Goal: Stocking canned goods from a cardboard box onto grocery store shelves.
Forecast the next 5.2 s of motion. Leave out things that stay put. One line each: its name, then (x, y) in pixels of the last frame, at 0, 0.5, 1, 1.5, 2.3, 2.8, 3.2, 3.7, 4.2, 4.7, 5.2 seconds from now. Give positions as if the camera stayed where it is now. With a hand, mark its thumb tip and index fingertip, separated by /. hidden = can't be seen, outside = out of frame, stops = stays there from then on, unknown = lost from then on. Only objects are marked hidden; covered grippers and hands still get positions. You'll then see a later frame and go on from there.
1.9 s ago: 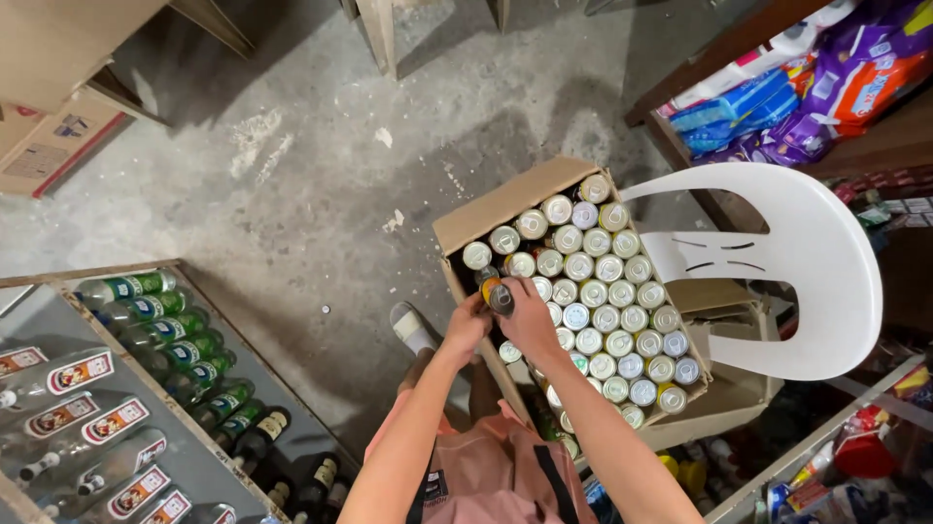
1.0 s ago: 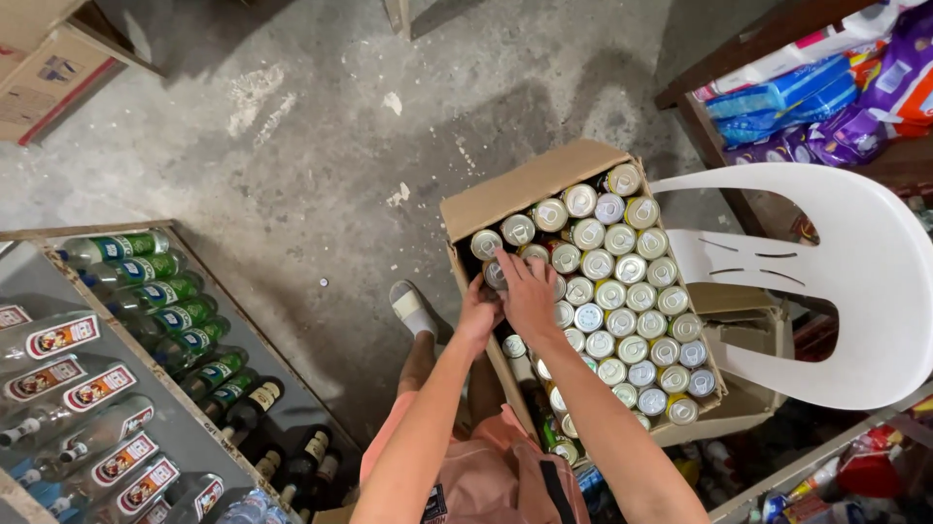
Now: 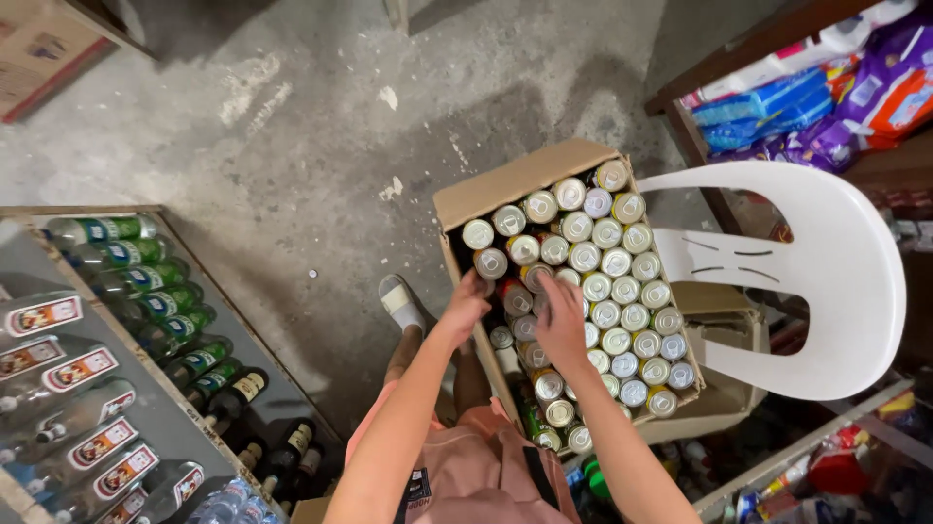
left hand: (486, 309)/(476, 265) (411, 322)/(410, 283) (138, 322)/(122, 283) outside outside outside outside unknown
right hand: (547, 307)/(541, 273) (484, 305)/(483, 270) (204, 338)/(191, 307) outside outside outside outside unknown

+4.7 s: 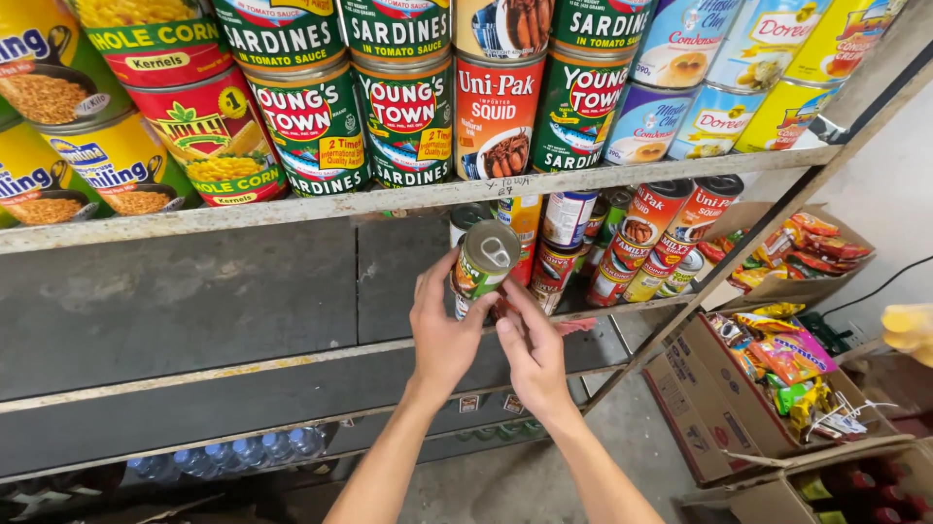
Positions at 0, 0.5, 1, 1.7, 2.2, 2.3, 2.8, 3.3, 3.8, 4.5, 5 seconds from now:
green-labelled pull-tab can: (484, 261) (478, 316) (478, 320) (504, 329) (494, 383) (489, 405) outside outside outside outside outside
left hand: (493, 296)/(458, 254) (481, 353)/(458, 302) (480, 354)/(462, 308) (518, 360)/(488, 317) (527, 418)/(468, 376) (527, 440)/(464, 397) outside outside outside outside outside
right hand: (501, 321)/(508, 279) (504, 337)/(503, 315) (499, 336)/(494, 303) (530, 342)/(518, 308) (521, 395)/(493, 361) (519, 416)/(487, 384) outside outside outside outside outside

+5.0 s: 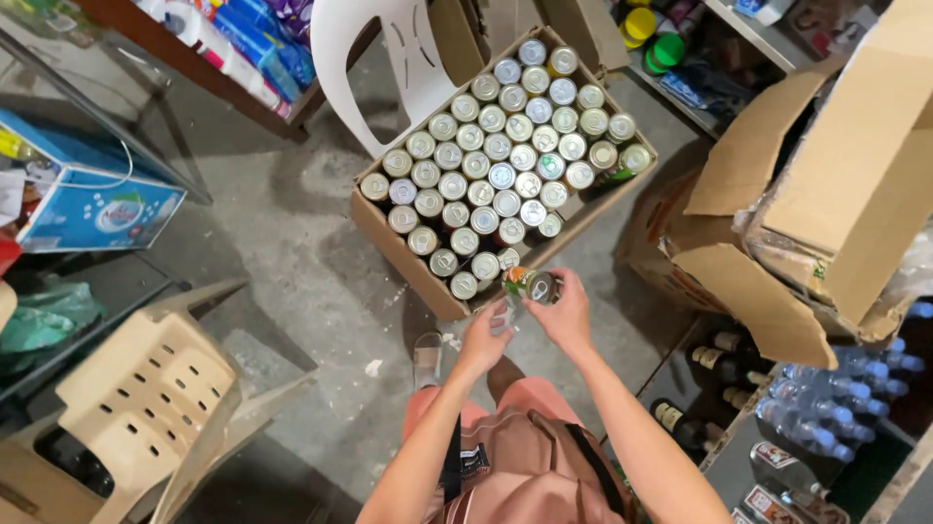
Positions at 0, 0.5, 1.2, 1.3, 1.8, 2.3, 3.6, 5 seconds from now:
green-labelled pull-tab can: (534, 285) (514, 262) (510, 262) (509, 262) (510, 261) (508, 260) (509, 272) hidden
left hand: (512, 332)/(502, 301) (522, 304)/(501, 273) (522, 302)/(500, 274) (521, 302)/(501, 273) (518, 304)/(499, 272) (524, 308)/(505, 276) (525, 319)/(518, 274) outside
right hand: (526, 300)/(548, 273) (510, 276)/(521, 243) (510, 279)/(514, 245) (510, 278)/(512, 246) (511, 276)/(514, 245) (515, 272)/(508, 244) (560, 304)/(595, 280) outside

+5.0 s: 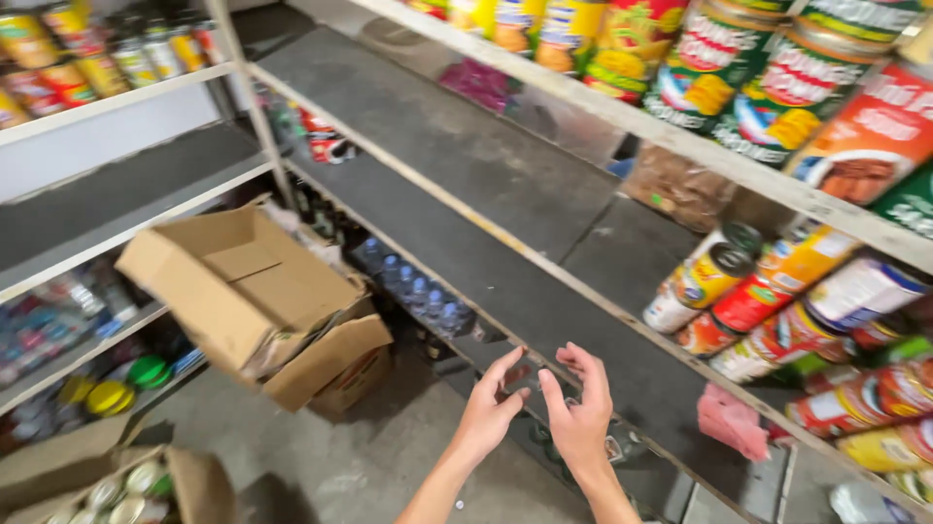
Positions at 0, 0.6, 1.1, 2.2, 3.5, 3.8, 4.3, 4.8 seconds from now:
blue and white can: (866, 293) (866, 293) (866, 293) (866, 293) (860, 318) (800, 332) (697, 332) (491, 367)
left hand: (524, 395)/(522, 351) (643, 337)/(658, 295) (712, 308)/(709, 252) (731, 303)/(730, 247) (762, 321)/(779, 263) (738, 355)/(746, 297) (657, 342)/(664, 306) (480, 383)/(472, 345)
right hand: (546, 372)/(569, 348) (684, 355)/(723, 344) (751, 345)/(818, 342) (750, 340)/(843, 339) (812, 314)/(907, 305) (756, 337)/(834, 317) (674, 354)/(733, 310) (486, 396)/(491, 341)

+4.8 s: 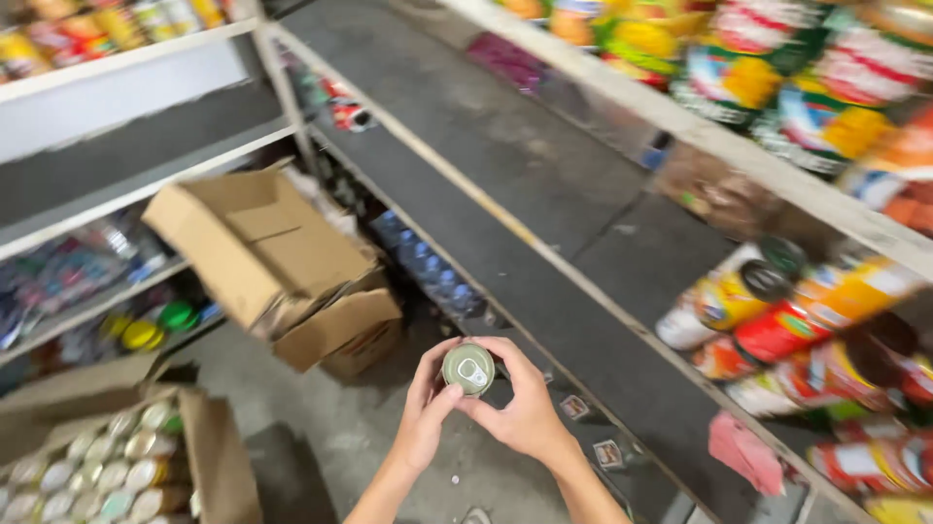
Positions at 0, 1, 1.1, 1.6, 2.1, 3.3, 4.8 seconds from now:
blue and white can: (469, 370) (174, 511) (164, 517) outside outside outside outside
left hand: (457, 385)/(456, 342) outside/(190, 513) outside/(182, 518) outside outside outside outside
right hand: (458, 401)/(470, 343) outside/(107, 515) outside/(101, 522) outside/(110, 518) outside outside outside

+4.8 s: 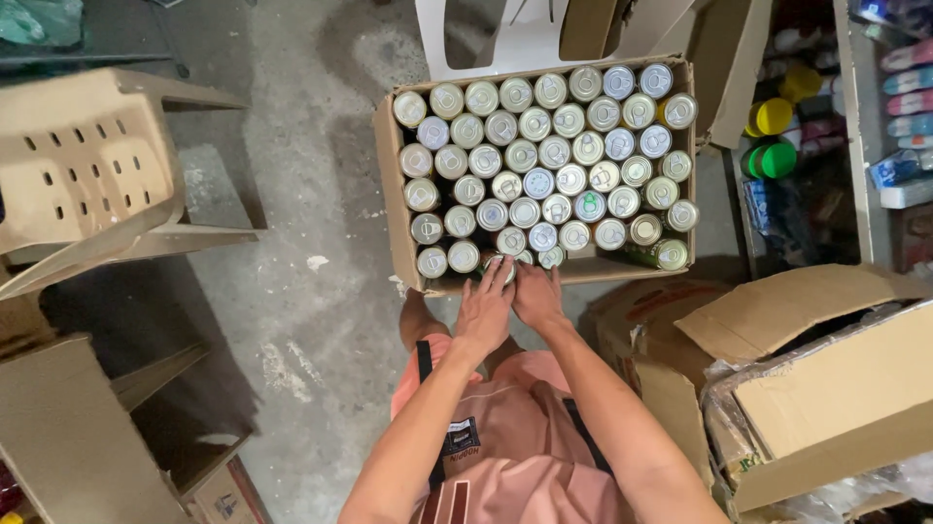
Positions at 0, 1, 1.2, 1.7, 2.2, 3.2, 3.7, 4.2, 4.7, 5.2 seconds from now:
left hand: (496, 312)/(513, 283) (496, 321)/(515, 288) (498, 327)/(515, 291) (492, 318)/(507, 281) (604, 442)/(637, 420) outside outside outside outside outside
right hand: (512, 283)/(511, 261) (524, 282)/(521, 268) (539, 297)/(540, 282) (593, 340)/(582, 320) (663, 500)/(657, 456) outside outside outside outside outside

